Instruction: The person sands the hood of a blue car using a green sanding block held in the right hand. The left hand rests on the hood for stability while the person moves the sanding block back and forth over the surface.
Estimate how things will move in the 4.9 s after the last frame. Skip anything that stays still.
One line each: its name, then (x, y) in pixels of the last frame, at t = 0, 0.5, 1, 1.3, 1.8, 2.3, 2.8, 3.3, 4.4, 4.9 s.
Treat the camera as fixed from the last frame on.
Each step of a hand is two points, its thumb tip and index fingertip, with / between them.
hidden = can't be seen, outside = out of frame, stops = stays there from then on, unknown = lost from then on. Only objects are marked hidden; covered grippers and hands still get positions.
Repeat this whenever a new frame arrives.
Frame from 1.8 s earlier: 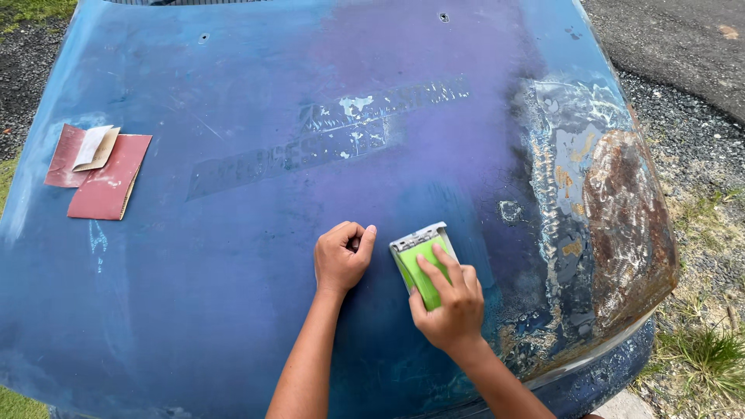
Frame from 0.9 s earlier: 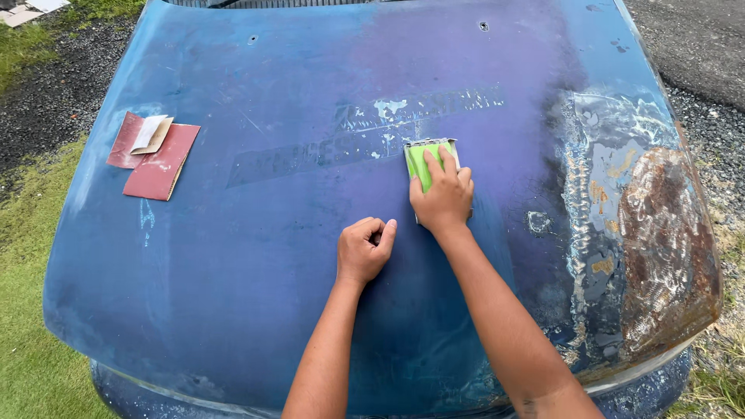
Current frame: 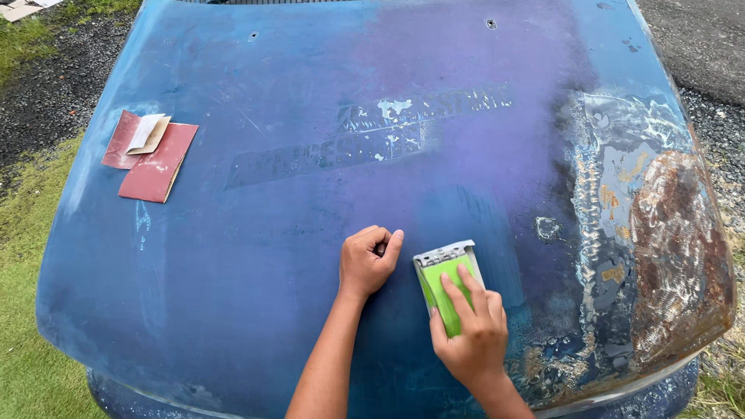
green sanding block: (453, 289) (439, 208) (441, 193) (469, 308) (459, 228) (446, 187) (447, 275) (455, 311) (437, 195) (437, 221)
left hand: (399, 232)/(387, 256) (394, 230)/(385, 253) (400, 234)/(387, 255) (405, 241)/(391, 257) (401, 237)/(388, 255) (401, 236)/(388, 254) (384, 229)/(388, 253) (384, 228)/(391, 255) (388, 228)/(385, 252) (393, 225)/(381, 251)
right hand: (438, 309)/(441, 278) (424, 218)/(430, 188) (423, 199)/(433, 171) (457, 331)/(459, 296) (445, 241)/(452, 206) (429, 194)/(435, 163) (432, 294)/(436, 260) (442, 331)/(443, 295) (422, 203)/(426, 173) (422, 229)/(425, 198)

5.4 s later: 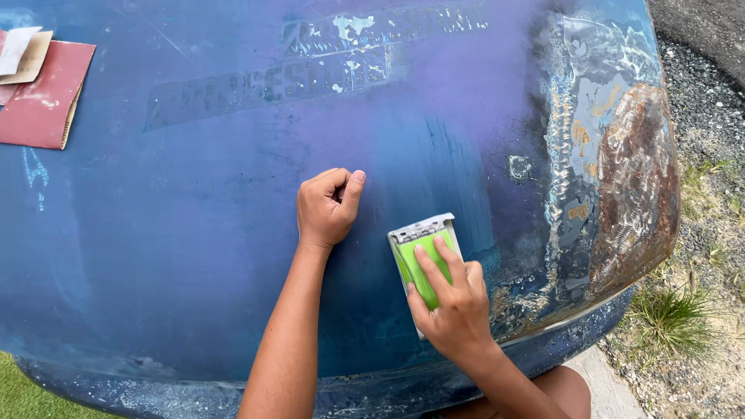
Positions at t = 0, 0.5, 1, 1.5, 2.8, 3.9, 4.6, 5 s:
green sanding block: (428, 268) (436, 246) (464, 154) (502, 238) (512, 230) (520, 271) (513, 246) (510, 228)
left hand: (358, 173)/(338, 203) (371, 174)/(355, 200) (404, 188)/(382, 210) (422, 182)/(404, 211) (469, 244)/(451, 272) (400, 194)/(381, 222) stops
right hand: (411, 285)/(416, 251) (422, 265)/(422, 229) (440, 155)/(455, 126) (482, 246)/(493, 220) (497, 236)/(504, 210) (504, 285)/(513, 257) (496, 254)/(507, 221) (494, 238)/(504, 207)

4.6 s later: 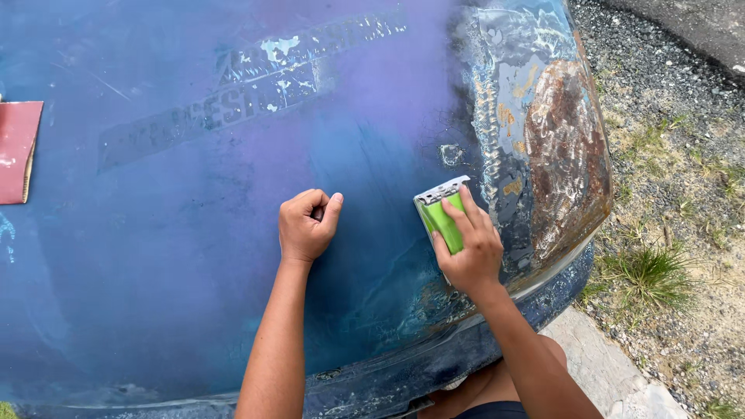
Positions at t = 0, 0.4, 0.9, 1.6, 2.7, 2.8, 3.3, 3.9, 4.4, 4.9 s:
green sanding block: (451, 223) (445, 208) (428, 152) (442, 178) (419, 117) (422, 131) (410, 143) (427, 191) (446, 252) (420, 150)
right hand: (437, 233)/(441, 202) (432, 219)/(436, 189) (414, 160)/(421, 127) (431, 187)/(435, 156) (408, 118)/(413, 92) (410, 136)/(417, 105) (399, 151)/(402, 123) (417, 207)/(417, 179) (434, 270)/(434, 244) (408, 157)/(413, 128)

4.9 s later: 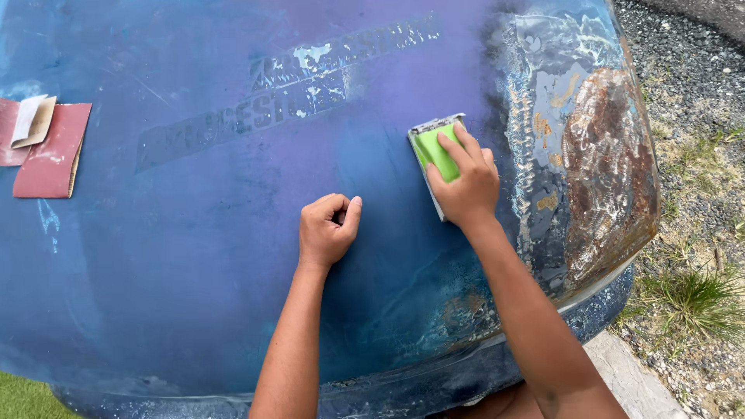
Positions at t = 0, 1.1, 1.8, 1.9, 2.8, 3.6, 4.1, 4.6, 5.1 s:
green sanding block: (445, 162) (476, 296) (431, 164) (425, 143) (427, 204) (449, 254) (416, 151) (436, 175) (459, 265)
right hand: (432, 168)/(439, 139) (460, 310)/(471, 294) (418, 172)/(424, 147) (412, 148)/(420, 122) (419, 214)/(420, 186) (442, 267)/(444, 238) (402, 156)/(406, 124) (420, 181)/(427, 150) (444, 276)/(450, 245)

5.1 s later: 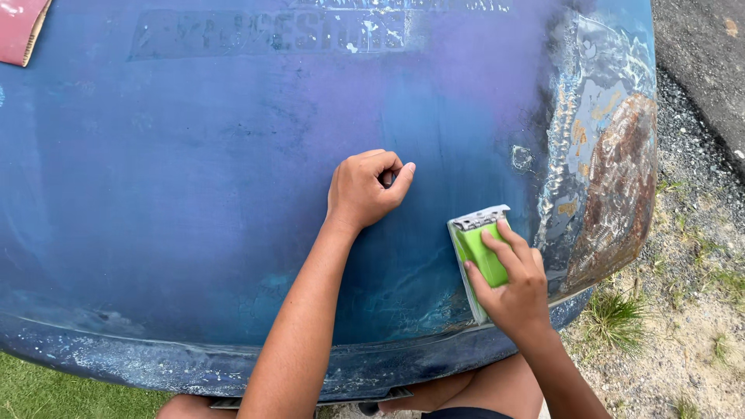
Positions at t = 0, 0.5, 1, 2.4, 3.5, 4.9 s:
green sanding block: (487, 258) (486, 254) (470, 135) (450, 117) (455, 258) (450, 248)
left hand: (411, 165)/(393, 184) (406, 167)/(389, 187) (404, 160)/(387, 183) (403, 160)/(386, 180) (400, 153)/(386, 186) (409, 153)/(386, 182)
right hand: (468, 266)/(482, 236) (470, 262)/(484, 232) (452, 133)/(469, 105) (434, 116)/(448, 84) (436, 272)/(448, 240) (434, 262)/(446, 231)

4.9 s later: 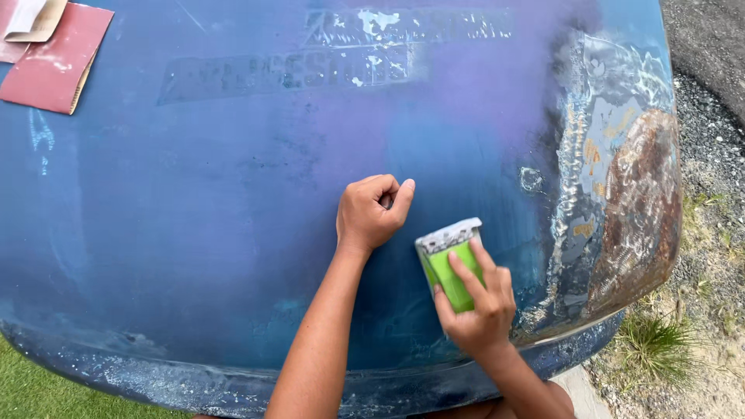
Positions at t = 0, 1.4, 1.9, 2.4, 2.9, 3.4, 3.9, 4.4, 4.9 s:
green sanding block: (456, 272) (453, 190) (471, 302) (450, 229) (451, 237) (452, 244) (448, 290) (435, 168) (462, 316)
left hand: (410, 181)/(389, 209) (408, 187)/(384, 209) (410, 193)/(389, 214) (402, 187)/(380, 208) (398, 185)/(373, 209) (409, 187)/(386, 210) (403, 183)/(377, 207) (401, 177)/(373, 202) (429, 263)/(410, 270)
right hand: (441, 286)/(451, 255) (435, 191)/(446, 161) (447, 297)/(462, 268) (431, 236)/(444, 205) unknown

